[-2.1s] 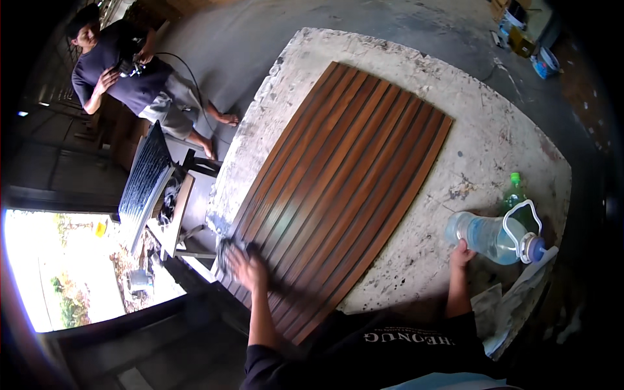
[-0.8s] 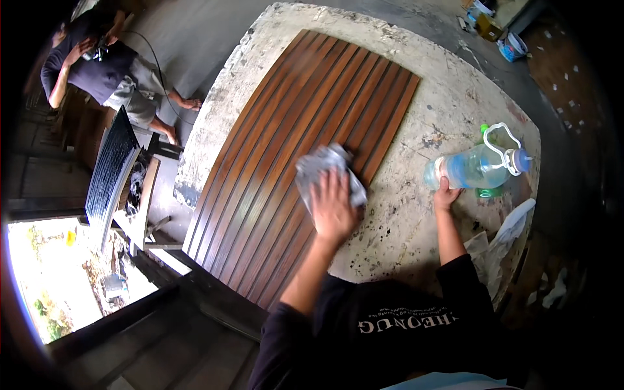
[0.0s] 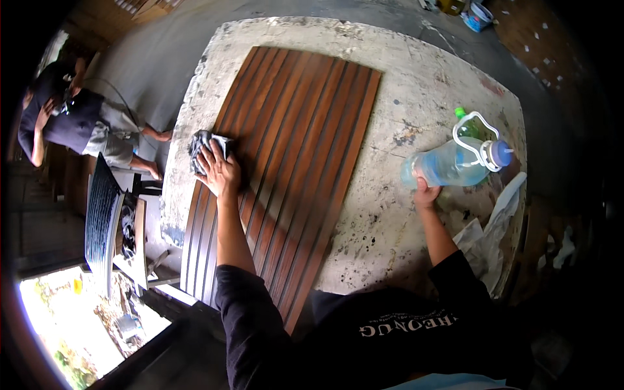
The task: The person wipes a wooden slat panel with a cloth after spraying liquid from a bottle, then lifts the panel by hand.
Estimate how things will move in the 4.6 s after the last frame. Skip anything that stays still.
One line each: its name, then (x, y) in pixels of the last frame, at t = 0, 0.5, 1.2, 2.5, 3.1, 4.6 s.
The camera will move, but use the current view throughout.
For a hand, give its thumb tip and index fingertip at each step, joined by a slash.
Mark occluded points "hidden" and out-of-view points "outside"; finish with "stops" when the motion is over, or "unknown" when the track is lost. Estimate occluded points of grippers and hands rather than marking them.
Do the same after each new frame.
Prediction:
gray wiping cloth: (209, 152) (298, 230) (309, 188) (320, 180) (318, 158) (299, 203)
clear plastic bottle with blue cap: (453, 164) (450, 162) (411, 158) (414, 165) (431, 188) (413, 140)
left hand: (236, 155)/(222, 136) (330, 263)/(313, 232) (332, 209)/(313, 177) (347, 213)/(332, 178) (344, 189)/(323, 156) (323, 219)/(306, 193)
right hand: (416, 177)/(429, 160) (405, 175)/(425, 161) (385, 177)/(422, 160) (401, 177)/(416, 172) (391, 192)/(412, 175) (392, 163)/(417, 149)

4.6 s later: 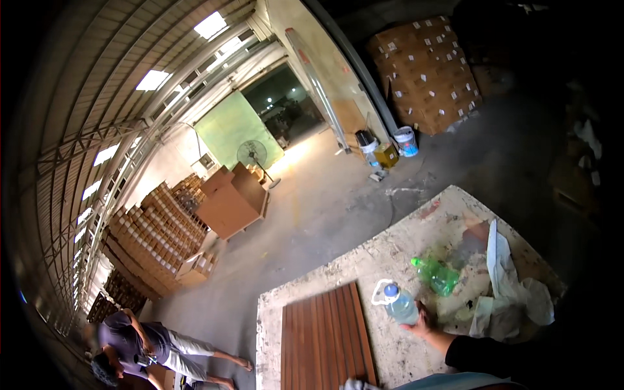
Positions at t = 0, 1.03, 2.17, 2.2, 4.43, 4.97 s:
gray wiping cloth: (357, 385) hidden outside outside outside outside
clear plastic bottle with blue cap: (401, 305) (398, 297) (396, 300) (397, 299) (459, 356) outside
left hand: (379, 386)/(359, 378) (376, 381)/(357, 377) outside outside outside outside
right hand: (398, 328)/(408, 307) (402, 323)/(412, 295) (390, 312)/(399, 288) (390, 312)/(400, 288) (447, 374)/(452, 355) outside

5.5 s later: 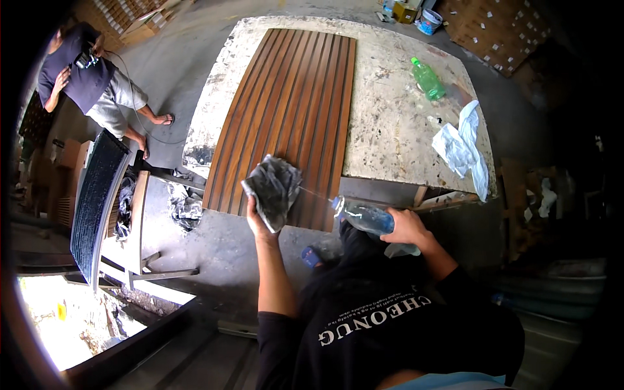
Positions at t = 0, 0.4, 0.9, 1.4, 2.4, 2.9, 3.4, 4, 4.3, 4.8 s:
gray wiping cloth: (273, 190) (263, 199) (241, 213) (248, 211) (286, 216) (291, 217) (306, 196) (313, 197) (312, 154) (297, 147)
clear plastic bottle with blue cap: (371, 219) (379, 213) (380, 224) (379, 213) (390, 220) (386, 221) (387, 218) (380, 220) (370, 220) (368, 208)
left hand: (250, 193)/(264, 178) (239, 206)/(250, 189) (233, 224)/(241, 206) (239, 221)/(243, 208) (303, 234)/(298, 211) (306, 236)/(300, 212) (317, 224)/(317, 199) (326, 224)/(327, 201) (324, 181)/(321, 165) (296, 162)/(303, 162)
right hand: (384, 237)/(387, 211) (391, 234)/(397, 210) (389, 243)/(396, 221) (392, 228)/(396, 206) (390, 236)/(397, 218) (388, 237)/(394, 219) (389, 232)/(395, 214) (387, 235)/(389, 216) (380, 234)/(382, 214) (378, 225)/(383, 208)

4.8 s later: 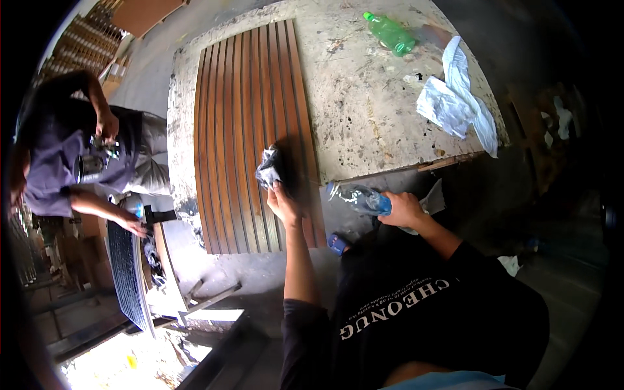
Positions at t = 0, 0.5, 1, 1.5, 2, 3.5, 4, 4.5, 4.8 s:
gray wiping cloth: (270, 169) (282, 156) (294, 185) (303, 199) (305, 210) (274, 221) (265, 243) (235, 276) (238, 284)
clear plastic bottle with blue cap: (367, 202) (372, 212) (376, 214) (387, 206) (385, 208) (379, 223) (388, 231) (359, 227) (352, 221)
left hand: (274, 185)/(282, 180) (305, 175)/(295, 156) (317, 209)/(308, 187) (326, 220)/(314, 200) (332, 224)/(317, 203) (273, 234)/(280, 224) (256, 258)/(261, 241) (228, 290)/(227, 273) (234, 296)/(231, 283)
right hand: (380, 219)/(383, 197) (385, 226)/(389, 205) (387, 230)/(389, 207) (390, 224)/(393, 205) (391, 226)/(395, 205) (399, 233)/(395, 207) (403, 244)/(402, 221) (380, 245)/(380, 217) (377, 233)/(373, 207)

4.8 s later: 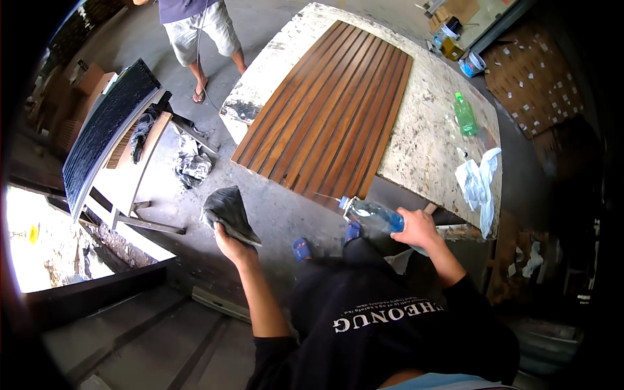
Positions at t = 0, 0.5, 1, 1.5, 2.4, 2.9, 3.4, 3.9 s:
gray wiping cloth: (229, 214) (266, 198) (304, 161) (302, 165) (325, 112) (322, 170) (315, 203) (355, 117)
clear plastic bottle with blue cap: (376, 216) (390, 215) (407, 216) (434, 146) (439, 109) (445, 115) (445, 113) (443, 108)
left hand: (216, 223)/(221, 209) (263, 209)/(267, 202) (327, 178)/(319, 157) (318, 185)/(321, 167) (349, 118)/(343, 102) (346, 178)/(344, 157) (341, 210)/(337, 188) (378, 121)/(370, 104)
right hand: (395, 236)/(399, 215) (402, 233)/(404, 211) (406, 241)/(410, 225) (424, 167)/(428, 158) (424, 118)/(431, 106) (417, 136)/(425, 124) (414, 136)/(423, 126) (411, 133)/(418, 123)

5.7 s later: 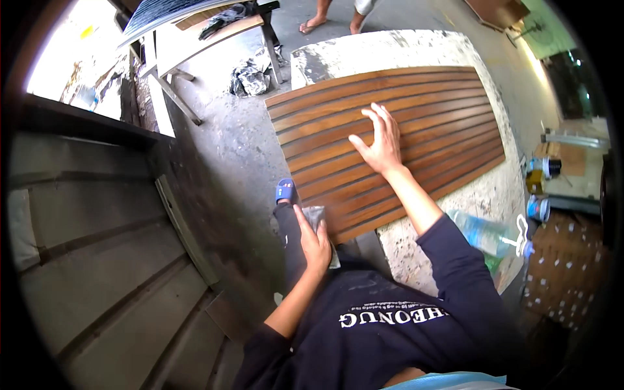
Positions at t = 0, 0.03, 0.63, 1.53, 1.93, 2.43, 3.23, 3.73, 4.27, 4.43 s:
gray wiping cloth: (316, 226) (316, 227) (296, 142) (316, 199) (295, 203) (322, 187) (293, 95) (309, 88) (273, 103) (314, 147)
left hand: (320, 222)/(291, 205) (323, 222)/(293, 205) (294, 138)/(275, 123) (316, 191)/(305, 174) (298, 196)/(294, 183) (341, 202)/(340, 171) (308, 97)/(300, 76) (327, 92)/(318, 68) (290, 107)/(272, 87) (336, 166)/(322, 136)
right hand: (352, 144)/(367, 118) (344, 131)/(360, 103) (339, 131)/(353, 97) (341, 125)/(355, 93) (333, 146)/(349, 111) (400, 159)/(416, 141) (391, 154)/(407, 135) (396, 156)/(408, 138) (404, 154)/(411, 137) (409, 156)/(417, 139)

